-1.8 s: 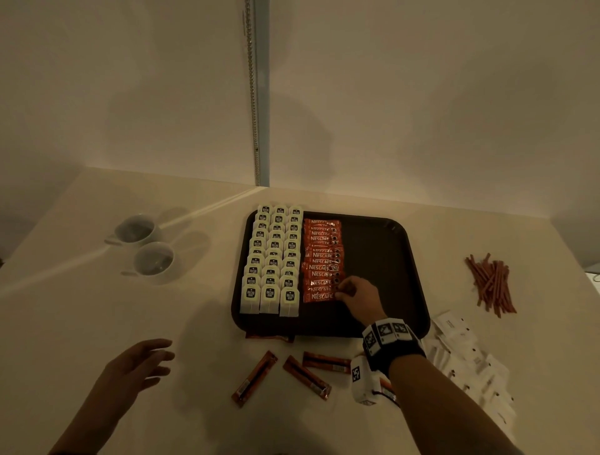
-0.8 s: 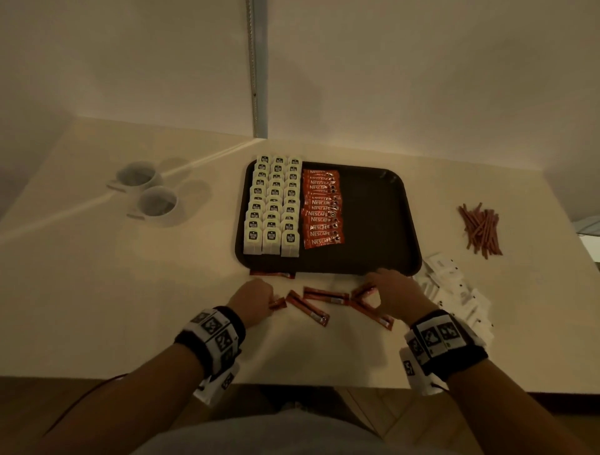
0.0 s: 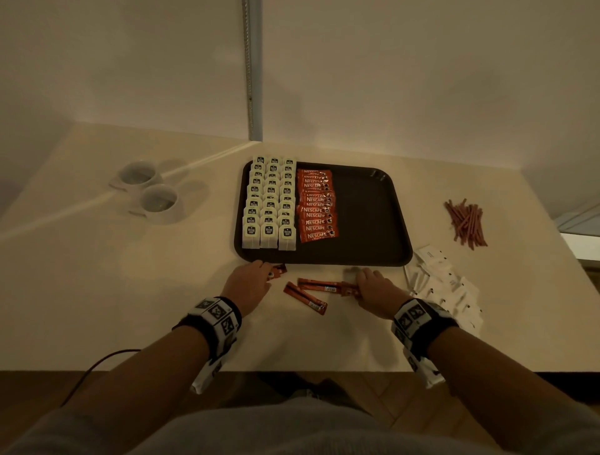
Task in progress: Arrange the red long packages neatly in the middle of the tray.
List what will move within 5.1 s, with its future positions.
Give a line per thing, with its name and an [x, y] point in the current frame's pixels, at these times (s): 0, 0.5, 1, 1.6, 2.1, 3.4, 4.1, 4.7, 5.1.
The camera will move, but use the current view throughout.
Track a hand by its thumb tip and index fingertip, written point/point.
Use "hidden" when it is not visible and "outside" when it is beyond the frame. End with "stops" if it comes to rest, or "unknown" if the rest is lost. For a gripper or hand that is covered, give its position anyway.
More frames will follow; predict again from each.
bunch of red Nescafe sachets: [276, 272] [266, 269] [312, 294] [314, 210] [290, 178] [283, 160] [284, 145] [259, 160] [233, 174]
red Nescafe sachet: hidden hidden hidden hidden hidden [319, 159] [316, 150] [321, 182] [319, 237]
left hand: [272, 278]/[273, 262] [259, 272]/[260, 262] [315, 301]/[314, 292] [312, 211]/[312, 222] [294, 167]/[303, 165] [295, 148]/[302, 159] [305, 157]/[305, 147] [278, 161]/[277, 162] [253, 174]/[249, 179]
right hand: [351, 291]/[353, 277] [356, 280]/[356, 277] [321, 286]/[325, 282] [327, 207]/[324, 201] [309, 175]/[301, 171] [339, 151]/[335, 145] [323, 152]/[322, 149] [339, 190]/[334, 183] [336, 238]/[335, 232]

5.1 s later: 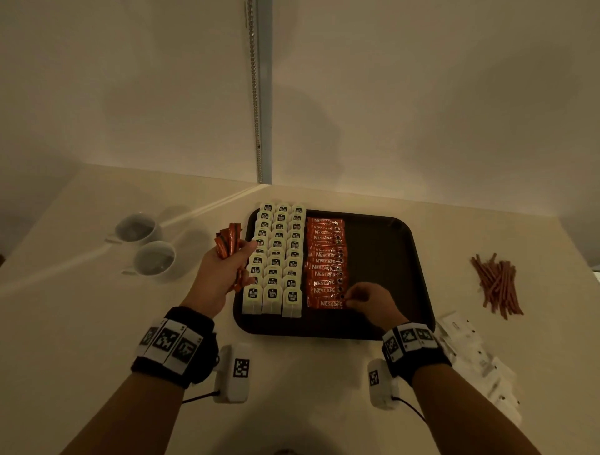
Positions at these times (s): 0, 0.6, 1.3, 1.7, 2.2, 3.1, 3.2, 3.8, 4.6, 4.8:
bunch of red Nescafe sachets: [231, 248] [236, 255] [244, 257] [258, 258] [273, 249] [262, 228] [259, 229] [246, 236] [259, 248] [263, 250]
red Nescafe sachet: hidden hidden hidden hidden [298, 259] [304, 248] [302, 249] [330, 301] [326, 308] [326, 309]
left hand: [255, 244]/[250, 250] [249, 257]/[249, 250] [254, 254]/[258, 247] [268, 260]/[277, 257] [298, 265]/[292, 255] [287, 242]/[287, 237] [285, 240]/[285, 237] [261, 247]/[257, 249] [268, 253]/[275, 251] [274, 254]/[279, 251]
right hand: [347, 305]/[345, 299] [341, 299]/[342, 292] [340, 299]/[340, 293] [341, 299]/[343, 293] [318, 251]/[310, 252] [325, 247]/[319, 242] [327, 248]/[324, 245] [357, 298]/[352, 295] [349, 303]/[349, 302] [349, 304]/[349, 302]

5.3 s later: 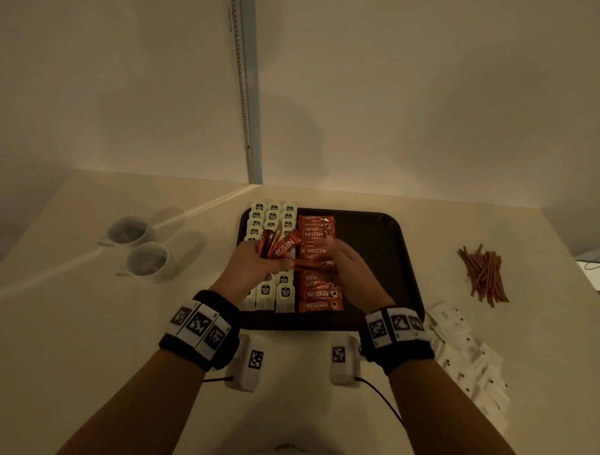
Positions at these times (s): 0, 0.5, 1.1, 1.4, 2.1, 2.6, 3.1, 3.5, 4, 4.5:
bunch of red Nescafe sachets: [277, 244] [258, 229] [266, 229] [261, 231] [233, 249] [234, 250] [230, 250] [231, 250] [237, 251] [266, 255]
red Nescafe sachet: [309, 265] [299, 251] [296, 250] [299, 252] [321, 314] [314, 317] [312, 316] [312, 310] [310, 308] [316, 309]
left hand: [293, 262]/[290, 255] [285, 246]/[281, 242] [289, 244]/[283, 234] [283, 249]/[280, 240] [253, 256]/[248, 267] [252, 260]/[247, 271] [250, 260]/[244, 269] [251, 259]/[245, 270] [248, 265]/[247, 269] [290, 261]/[290, 256]
right hand: [324, 242]/[312, 249] [308, 248]/[311, 239] [305, 247]/[299, 242] [319, 251]/[312, 245] [340, 313]/[337, 307] [317, 316]/[320, 295] [317, 317]/[318, 307] [316, 308]/[318, 299] [315, 307]/[312, 283] [293, 241]/[290, 239]

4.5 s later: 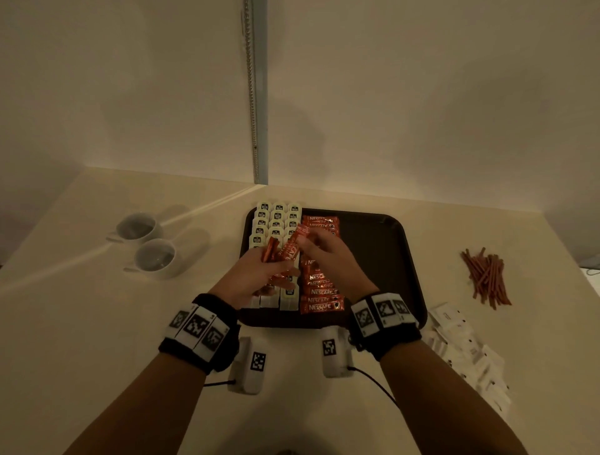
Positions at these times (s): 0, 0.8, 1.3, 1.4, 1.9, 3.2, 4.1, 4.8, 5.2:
bunch of red Nescafe sachets: [273, 252] [267, 243] [267, 237] [266, 236] [261, 241] [277, 252] [252, 240] [258, 245] [259, 238]
red Nescafe sachet: [293, 244] [290, 249] [300, 243] [301, 242] [317, 265] [323, 314] stops
red Nescafe sachet: hidden hidden hidden hidden hidden [290, 247] [284, 242] [299, 237] [304, 249]
left hand: [296, 258]/[296, 254] [286, 244]/[290, 244] [292, 244]/[292, 237] [292, 244]/[292, 237] [277, 241]/[285, 244] [294, 258]/[301, 261] [286, 239]/[287, 234] [289, 240]/[292, 229] [294, 248]/[296, 239]
right hand: [299, 239]/[296, 237] [291, 246]/[297, 239] [315, 233]/[318, 227] [320, 232]/[317, 225] [343, 260]/[337, 256] [316, 251]/[314, 252] [295, 246]/[293, 241] [315, 217]/[313, 216] [323, 242]/[318, 236]

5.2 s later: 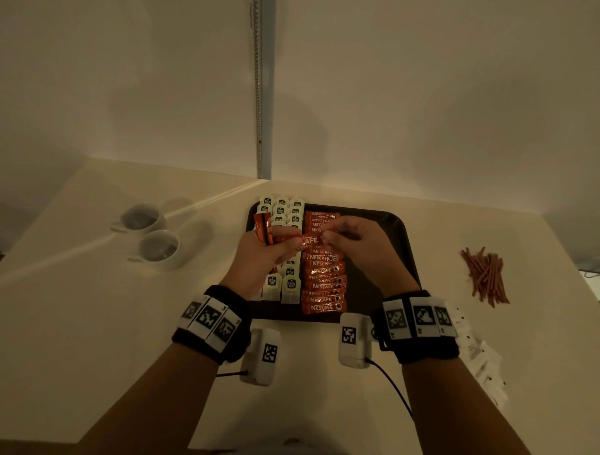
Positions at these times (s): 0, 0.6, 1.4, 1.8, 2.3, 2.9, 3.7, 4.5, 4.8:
bunch of red Nescafe sachets: [263, 230] [246, 260] [299, 249] [295, 235] [302, 238] [308, 260] [320, 300] hidden hidden
red Nescafe sachet: [308, 240] [327, 311] [329, 308] [329, 308] [329, 308] [329, 308] [329, 308] [331, 306] [333, 305]
left hand: [298, 241]/[300, 231] [250, 235]/[256, 247] [297, 254]/[298, 247] [292, 238]/[292, 223] [301, 230]/[302, 224] [282, 254]/[276, 241] [183, 321]/[195, 318] [319, 275]/[321, 253] [347, 290]/[337, 256]
right hand: [326, 234]/[322, 229] [351, 309]/[345, 306] [323, 248]/[319, 243] [315, 243]/[313, 230] [314, 242]/[307, 230] [328, 262]/[318, 256] [327, 309]/[326, 297] [355, 299]/[362, 284] [348, 309]/[352, 297]

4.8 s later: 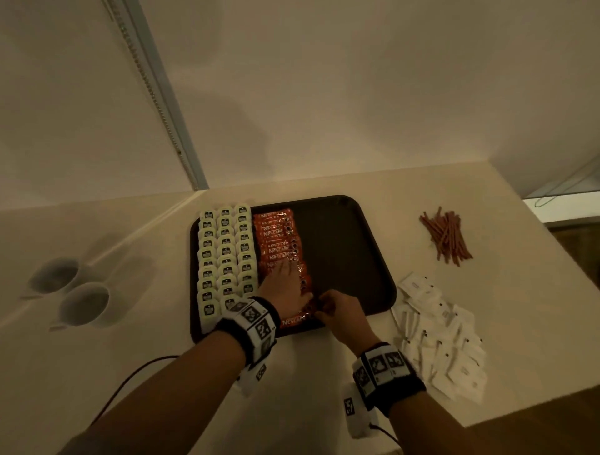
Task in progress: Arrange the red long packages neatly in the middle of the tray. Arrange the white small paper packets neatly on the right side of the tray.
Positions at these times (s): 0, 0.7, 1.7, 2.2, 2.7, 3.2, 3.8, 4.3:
pile of white paper packets: [441, 336] [441, 336] [441, 336] [420, 351] [400, 364] [383, 376] [328, 385] [289, 397]
right hand: [317, 311]/[319, 297] [317, 297]/[319, 288] unknown

